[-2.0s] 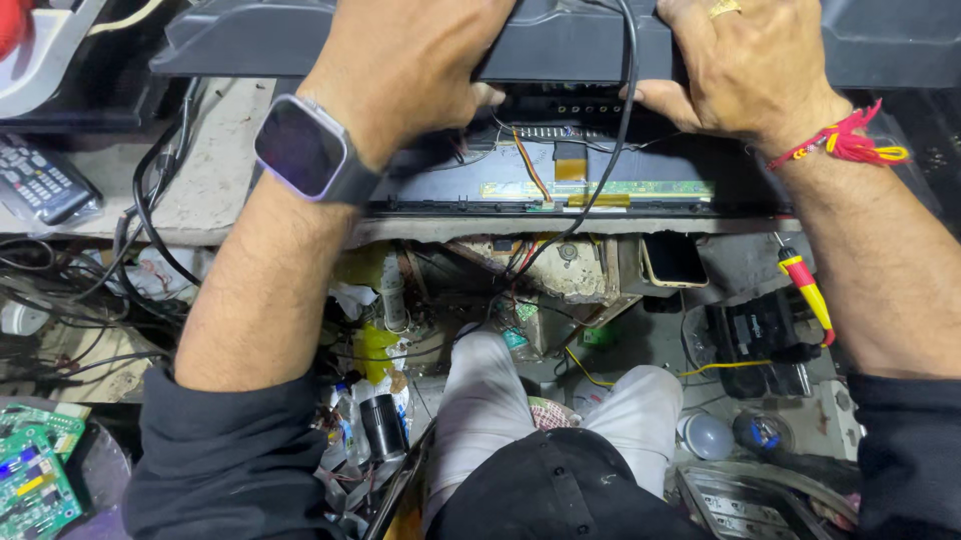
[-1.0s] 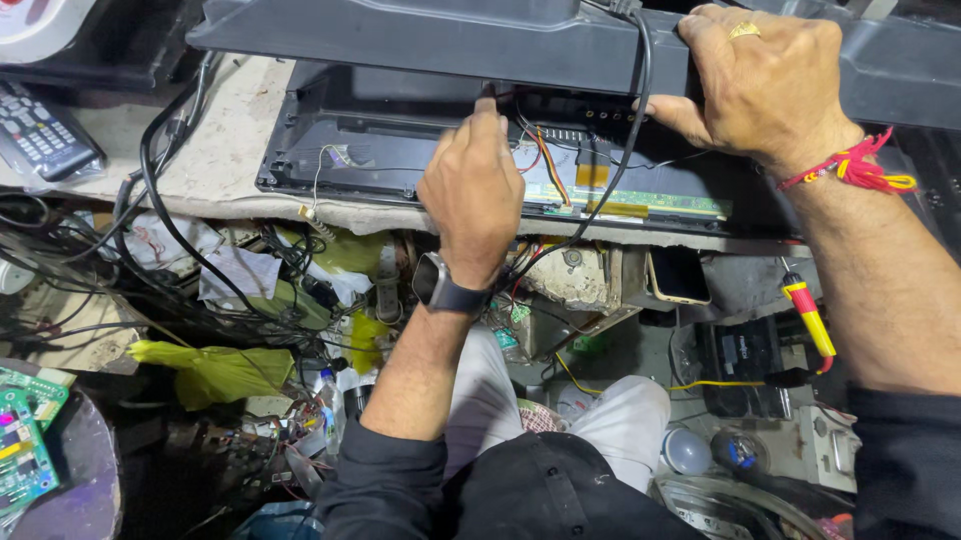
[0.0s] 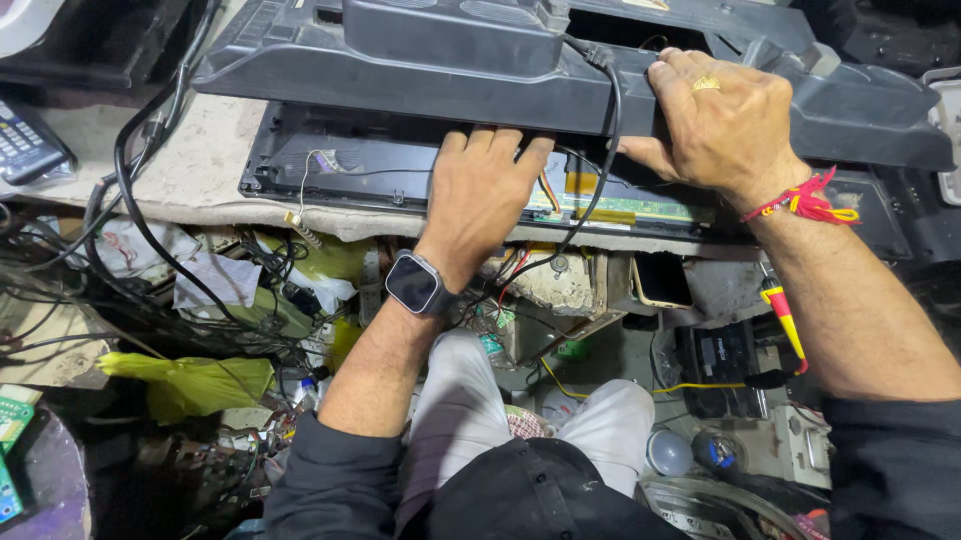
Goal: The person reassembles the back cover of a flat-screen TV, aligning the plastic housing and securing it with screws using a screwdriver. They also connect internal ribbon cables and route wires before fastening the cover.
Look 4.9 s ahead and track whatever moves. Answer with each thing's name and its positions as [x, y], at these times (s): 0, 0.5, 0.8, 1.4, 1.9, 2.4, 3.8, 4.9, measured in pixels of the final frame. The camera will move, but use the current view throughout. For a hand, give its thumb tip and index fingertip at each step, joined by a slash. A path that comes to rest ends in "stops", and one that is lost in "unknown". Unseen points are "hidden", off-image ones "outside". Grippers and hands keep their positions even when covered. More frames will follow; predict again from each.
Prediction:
grey plastic TV back cover: [563, 72] [585, 75] [592, 87] [604, 88] [628, 81] [644, 88] [624, 94] [550, 78]
black TV power cord: [611, 150] [611, 150] [611, 150] [611, 150] [611, 150] [611, 150] [568, 91] [520, 83]
left hand: [544, 157]/[554, 118] [564, 146]/[527, 140] [549, 160]/[531, 147] [505, 182]/[477, 173] [493, 180]/[497, 42] [493, 193]/[478, 88] [458, 187]/[457, 103] [448, 178]/[445, 93]
right hand: [591, 134]/[645, 47] [595, 142]/[650, 54] [596, 166]/[638, 87] [604, 180]/[640, 114] [678, 150]/[748, 70] [762, 203]/[836, 108] [584, 105]/[597, 103] [529, 83]/[548, 94]

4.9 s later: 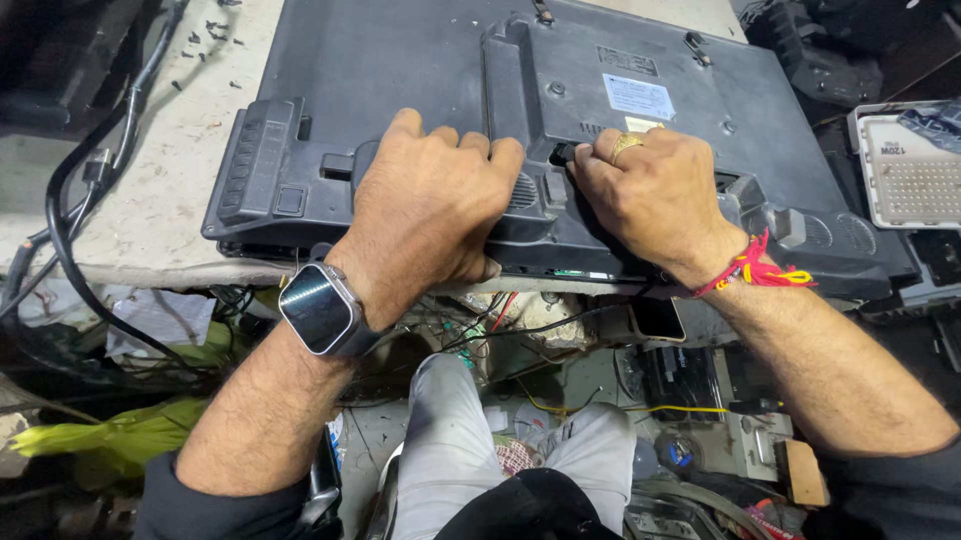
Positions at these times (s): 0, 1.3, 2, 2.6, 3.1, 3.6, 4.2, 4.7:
grey plastic TV back cover: [608, 165] [614, 151] [596, 134] [591, 119] [588, 121] [596, 124] [625, 133] [637, 140]
left hand: [478, 259]/[487, 171] [491, 278]/[483, 178] [493, 275]/[472, 178] [484, 265]/[461, 176] [484, 231]/[462, 173] [493, 247]/[466, 171] [501, 272]/[466, 178] [508, 274]/[472, 182]
right hand: [576, 160]/[595, 174] [590, 186]/[582, 166] [573, 161]/[586, 165] [559, 160]/[579, 172] [569, 177]/[575, 142] [578, 160]/[577, 157] [576, 189]/[578, 159] [579, 194]/[586, 156]

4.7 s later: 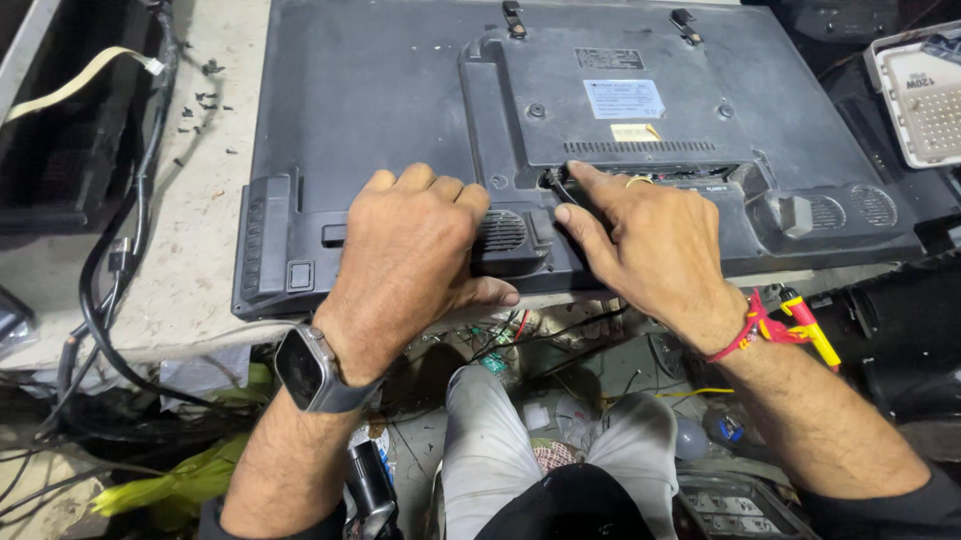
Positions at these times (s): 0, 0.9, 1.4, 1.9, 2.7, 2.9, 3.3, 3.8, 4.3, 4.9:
grey plastic TV back cover: [616, 162] [621, 175] [632, 186] [645, 188] [648, 182] [648, 178] [642, 180] [636, 182] [644, 179] [631, 180]
black TV power cord: [562, 189] [640, 276] stops
left hand: [510, 307]/[462, 227] [508, 307]/[463, 225] [464, 329]/[425, 209] [486, 323]/[444, 209] [655, 177]/[647, 175] [634, 196]/[627, 189] [623, 183]/[622, 173] [587, 194]/[630, 163] [592, 221]/[633, 162] [621, 210]/[594, 154]
right hand: [569, 217]/[571, 178] [558, 227]/[557, 187] [868, 216]/[866, 200] [881, 201]/[862, 197] [713, 186]/[716, 169] [718, 175]/[706, 155] [718, 177]/[704, 160] [738, 182]/[731, 165] [724, 290]/[751, 240] [907, 210]/[875, 180]

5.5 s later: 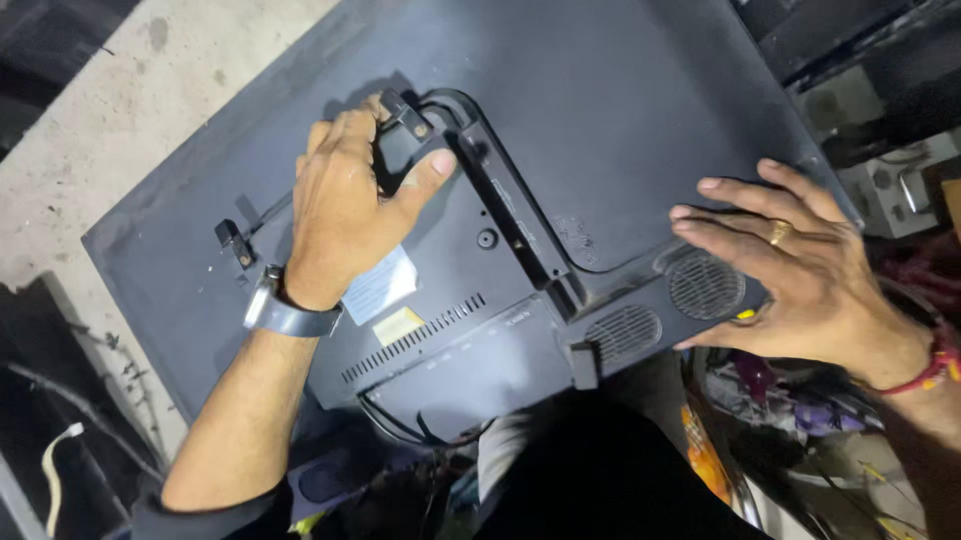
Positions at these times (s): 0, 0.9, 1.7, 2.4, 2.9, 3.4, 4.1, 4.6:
grey plastic TV back cover: [428, 322] [465, 311] [455, 314] [450, 301] [449, 294] [474, 259] [319, 439] [296, 454]
narrow button circuit strip with wire: outside outside outside outside outside outside [285, 522] hidden
left hand: [452, 157]/[376, 100] [445, 139]/[392, 140] [465, 85]/[411, 86] [189, 478]/[169, 483] [170, 503]/[188, 463] [245, 532]/[232, 520] [312, 494]/[292, 498] [285, 503]/[254, 483]
right hand: [684, 339]/[687, 230] [688, 374]/[689, 255] [688, 364]/[650, 282] [768, 169]/[784, 69] [707, 112]/[706, 16] [478, 232]/[441, 133] [331, 492]/[278, 443] [340, 488]/[295, 431]

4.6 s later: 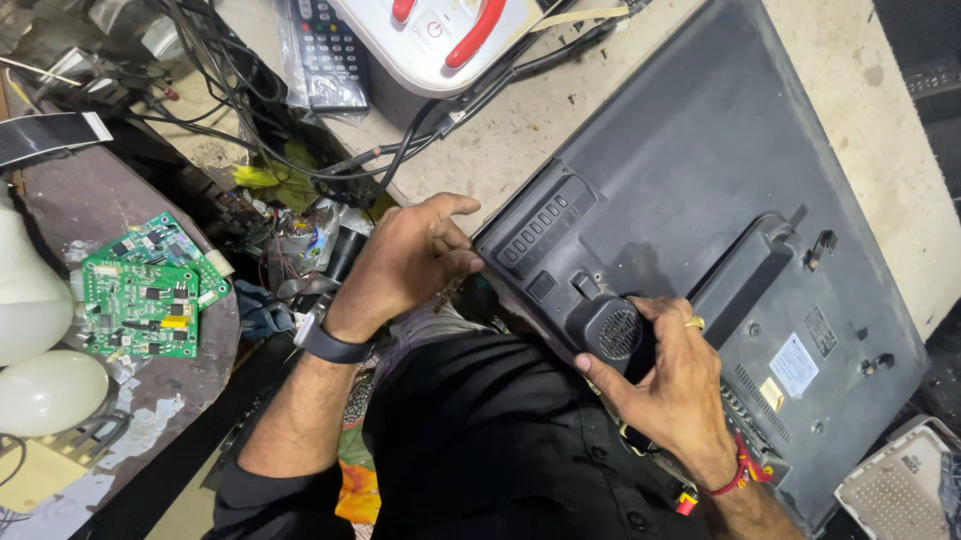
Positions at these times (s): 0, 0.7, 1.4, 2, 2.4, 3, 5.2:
grey plastic TV back cover: [743, 397] [744, 393] [710, 397] [719, 405] [728, 400] [743, 395] [730, 411]
left hand: [476, 259]/[478, 208] [462, 256]/[484, 219] [426, 257]/[444, 226] [419, 256]/[437, 224] [429, 247]/[453, 228] [432, 243]/[450, 231] [472, 205]/[446, 183]
right hand: [582, 360]/[634, 306] [582, 358]/[630, 304] [631, 462]/[751, 415] [687, 524]/[746, 502] [695, 521]/[744, 506] [596, 418]/[676, 358] outside

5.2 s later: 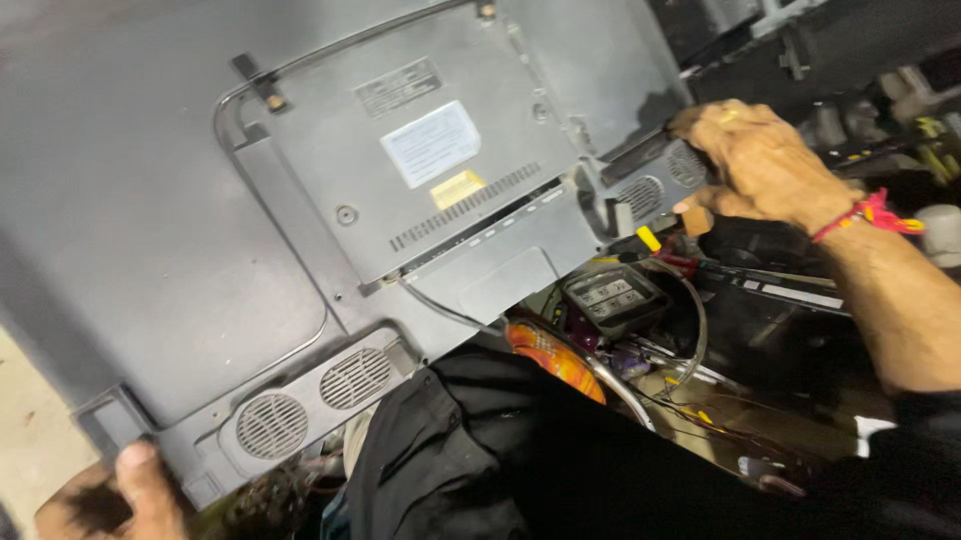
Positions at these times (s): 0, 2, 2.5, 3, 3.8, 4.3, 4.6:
grey plastic TV back cover: [458, 218] hidden hidden [389, 272] stops
narrow button circuit strip with wire: hidden [149, 503] [36, 443] [60, 432] [46, 453] [98, 425] [112, 449]
left hand: [149, 431]/[116, 455] [173, 509]/[151, 512] [44, 476]/[28, 469] [89, 454]/[90, 462] [78, 464]/[77, 477] [139, 480]/[74, 519] [152, 468]/[117, 480]

